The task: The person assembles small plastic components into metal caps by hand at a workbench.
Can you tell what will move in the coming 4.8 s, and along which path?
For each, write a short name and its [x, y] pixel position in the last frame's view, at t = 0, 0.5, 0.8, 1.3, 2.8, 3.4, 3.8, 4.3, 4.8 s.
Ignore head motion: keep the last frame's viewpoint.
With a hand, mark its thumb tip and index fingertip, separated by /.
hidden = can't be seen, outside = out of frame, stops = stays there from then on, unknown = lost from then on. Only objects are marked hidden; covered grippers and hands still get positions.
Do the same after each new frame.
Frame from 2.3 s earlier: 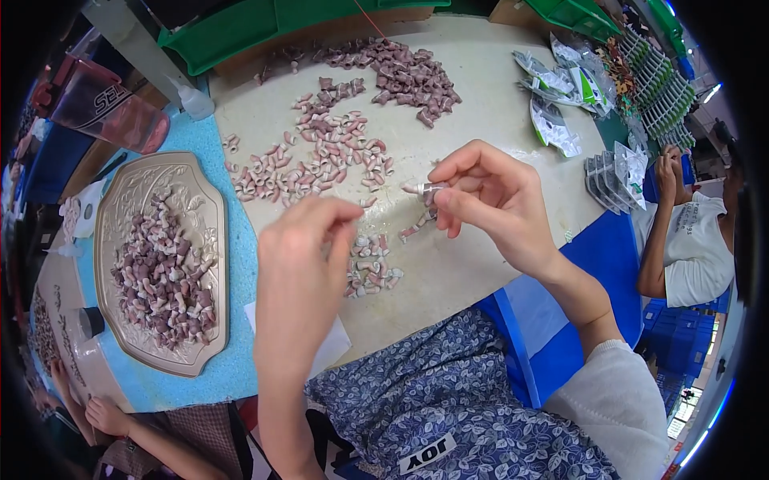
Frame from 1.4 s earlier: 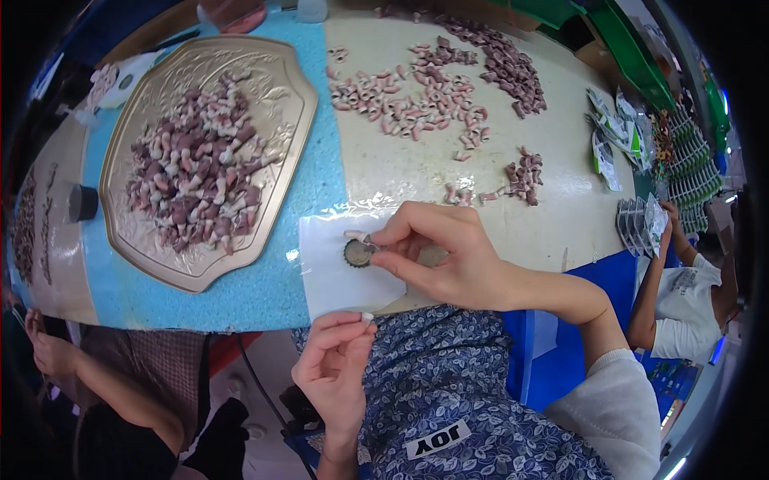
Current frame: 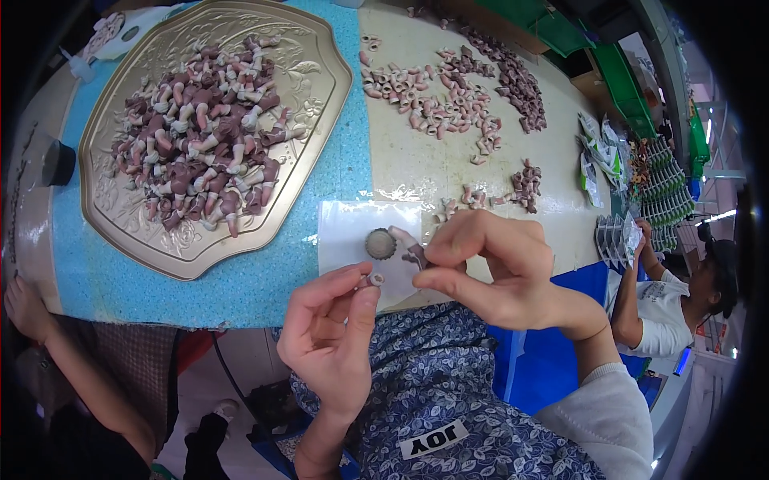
mauve toy torso with one arm: [416, 253] [413, 294] [410, 287] [427, 306] hidden hidden hidden hidden hidden
pink and white toy arm: [374, 280] [391, 297] [390, 288] [414, 316] hidden hidden hidden hidden hidden
mauve toy torso with one arm: hidden hidden hidden hidden [510, 174] [512, 160] [409, 233] [383, 229] [385, 227]
pink and white toy arm: hidden hidden hidden hidden hidden [461, 171] [440, 328] [378, 322] [355, 298]
left hand: [364, 292]/[349, 275] [388, 303]/[378, 293] [384, 296]/[371, 286] [411, 310]/[417, 304] [396, 188]/[410, 168] [460, 181]/[466, 161] [432, 338]/[434, 319] [372, 331]/[364, 314] [351, 310]/[341, 296]
right hand: [424, 280]/[442, 261] [426, 321]/[446, 301] [432, 315]/[462, 285] [415, 320]/[435, 310] [512, 164]/[511, 159] [521, 166]/[513, 152] [422, 256]/[434, 235] [394, 254]/[409, 238] [397, 254]/[411, 239]

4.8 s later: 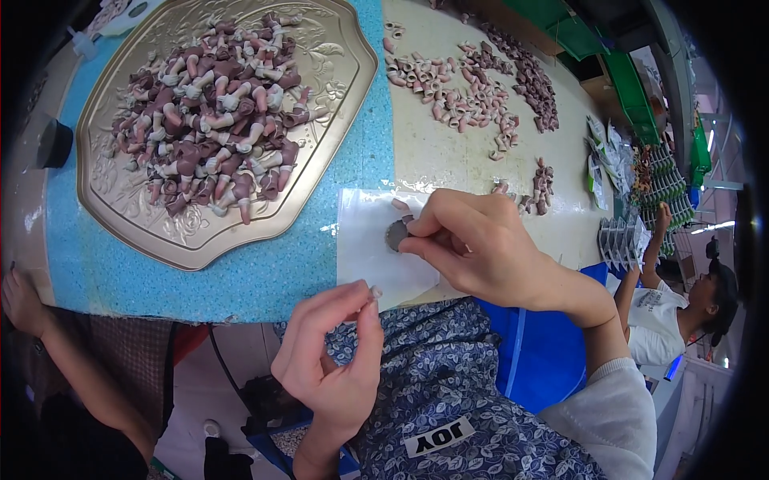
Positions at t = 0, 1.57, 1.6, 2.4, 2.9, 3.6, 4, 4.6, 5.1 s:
mauve toy torso with one arm: [407, 220] [448, 301] [449, 302] hidden hidden hidden hidden hidden hidden
pink and white toy arm: [374, 293] [438, 311] [438, 312] hidden hidden hidden hidden hidden hidden
mauve toy torso with one arm: hidden hidden hidden [545, 176] [528, 193] [426, 225] [405, 223] [418, 230] [444, 278]
pink and white toy arm: hidden hidden hidden hidden hidden [406, 311] [377, 298] [380, 270] [418, 282]
left hand: [368, 305]/[359, 290] [440, 303]/[439, 297] [443, 305]/[442, 298] [181, 123]/[178, 89] [490, 197]/[499, 177] [407, 322]/[406, 306] [375, 302]/[368, 286] [375, 282]/[363, 266] [410, 291]/[397, 273]
right hand: [418, 248]/[434, 233] [438, 313]/[450, 301] [438, 316]/[448, 302] [545, 179]/[547, 169] [528, 204]/[530, 190] [435, 240]/[451, 227] [413, 247]/[430, 235] [432, 257]/[449, 244] [452, 313]/[488, 291]

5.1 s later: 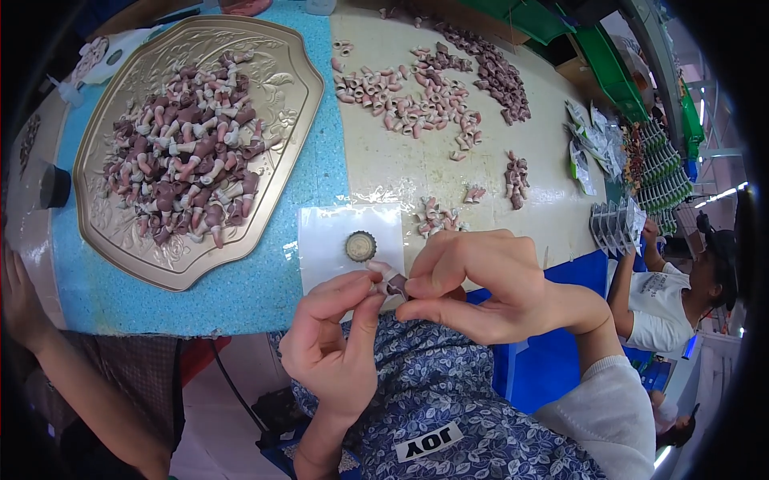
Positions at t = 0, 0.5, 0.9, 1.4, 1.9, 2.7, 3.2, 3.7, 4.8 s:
mauve toy torso with one arm: [396, 283] [396, 278] [411, 299] [416, 326] [329, 270] [392, 289] [252, 252] hidden hidden
pink and white toy arm: [379, 289] [377, 282] [401, 310] [401, 329] [311, 280] [376, 305] hidden hidden hidden
mauve toy torso with one arm: hidden hidden hidden hidden hidden hidden hidden [507, 162] [369, 231]
left hand: [373, 298]/[355, 282] [372, 290]/[358, 279] [393, 305]/[401, 302] [408, 330]/[411, 319] [316, 280]/[323, 255] [371, 306]/[377, 282] [240, 259]/[237, 232] [167, 160]/[167, 112] [377, 347]/[364, 337]
right hand: [409, 317]/[441, 293] [412, 311]/[443, 274] [407, 309]/[432, 299] [412, 337]/[417, 308] [475, 247]/[484, 203] [423, 219]/[390, 253] [577, 154]/[565, 167] [518, 162]/[515, 154] [385, 251]/[395, 240]

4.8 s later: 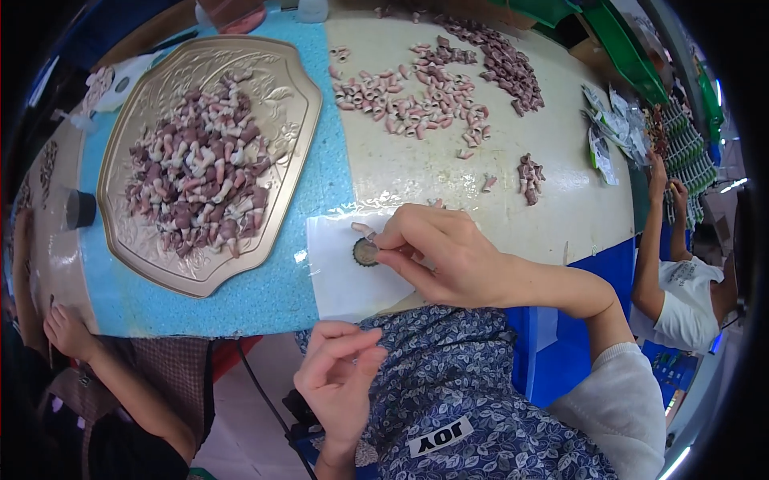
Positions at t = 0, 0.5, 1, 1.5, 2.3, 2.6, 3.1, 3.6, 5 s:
mauve toy torso with one arm: [373, 238] [367, 239] [386, 263] [381, 295] [407, 296] [415, 322] [408, 335] [321, 277] hidden
pink and white toy arm: hidden [340, 315] [362, 280] [376, 295] [396, 307] [402, 329] [388, 339] hidden hidden
left hand: [384, 347]/[371, 338] [341, 322]/[329, 298] [358, 295]/[348, 275] [368, 300]/[355, 287] [382, 307]/[397, 305] [395, 327]/[409, 316] [391, 331]/[389, 320] [304, 283]/[301, 274] [447, 233]/[447, 203]
right hand: [389, 256]/[397, 245] [394, 262]/[387, 249] [403, 284]/[414, 273] [397, 316]/[416, 305] [401, 306]/[429, 299] [400, 331]/[420, 317] [412, 353]/[406, 313] [429, 285]/[433, 229] [515, 155]/[514, 143]

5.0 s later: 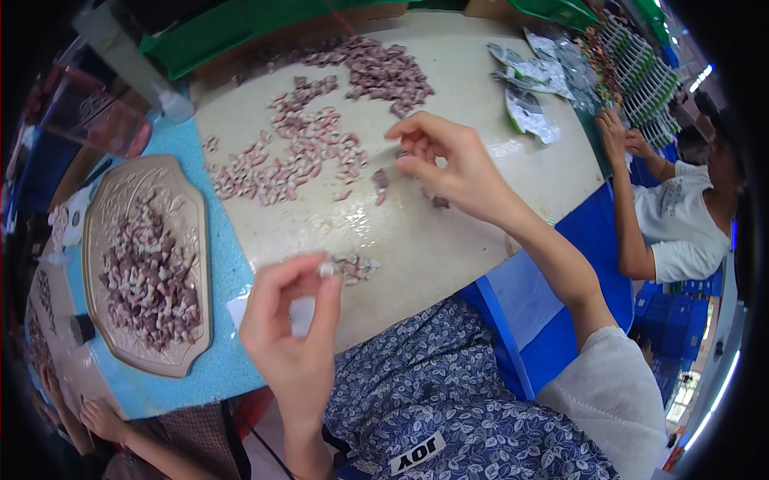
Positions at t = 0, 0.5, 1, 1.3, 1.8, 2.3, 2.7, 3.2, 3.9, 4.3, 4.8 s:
mauve toy torso with one arm: [405, 156] [283, 299] [277, 305] [278, 305] [281, 323] [291, 358] [305, 347] [327, 372] [320, 382] hidden hidden
pink and white toy arm: [327, 269] [309, 360] [282, 371] [278, 369] [283, 346] [294, 358] [293, 351] [325, 378] [307, 386] hidden hidden
mauve toy torso with one arm: [381, 181] [381, 181] [381, 181] [381, 181] [381, 181] [381, 181] [381, 181] [381, 181] [381, 181] [381, 181] [391, 168]
left hand: [331, 287]/[315, 264] [316, 366]/[294, 351] [288, 373]/[270, 356] [282, 374]/[266, 361] [284, 356]/[268, 346] [296, 363]/[277, 359] [294, 356]/[273, 354] [317, 372]/[329, 370] [300, 380]/[289, 370] [134, 302]/[116, 281] [315, 264]/[330, 244]
right hand: [404, 167]/[399, 155] [293, 307]/[299, 296] [298, 317]/[292, 312] [300, 315]/[293, 311] [302, 339]/[299, 327] [312, 374]/[312, 362] [303, 361]/[312, 347] [320, 383]/[334, 371] [326, 390]/[310, 362] [416, 175]/[409, 156] [397, 181]/[399, 161]

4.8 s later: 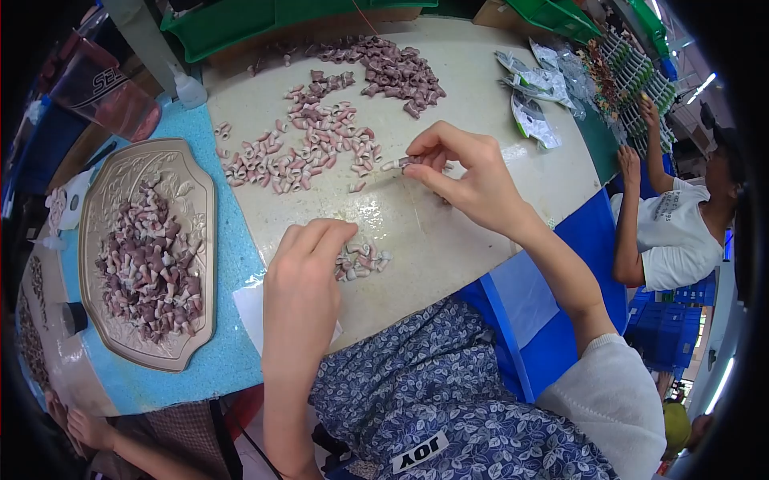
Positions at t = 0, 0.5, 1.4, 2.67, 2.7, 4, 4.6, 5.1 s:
mauve toy torso with one arm: [408, 162] [396, 182] [300, 292] [297, 333] [297, 336] [356, 406] hidden hidden
pink and white toy arm: hidden hidden [291, 360] [301, 333] [302, 333] [348, 408] hidden hidden
left hand: [329, 253]/[345, 234] [348, 253]/[359, 242] [293, 365]/[276, 347] [299, 345]/[283, 332] [301, 346]/[284, 333] [357, 409]/[358, 397] [110, 302]/[103, 290] [268, 284]/[267, 262]
right hand: [413, 175]/[416, 157] [399, 192]/[401, 173] [319, 302]/[315, 289] [319, 344]/[322, 330] [320, 349]/[324, 334] [355, 417]/[367, 401] [417, 102]/[436, 108] [429, 160]/[420, 148]

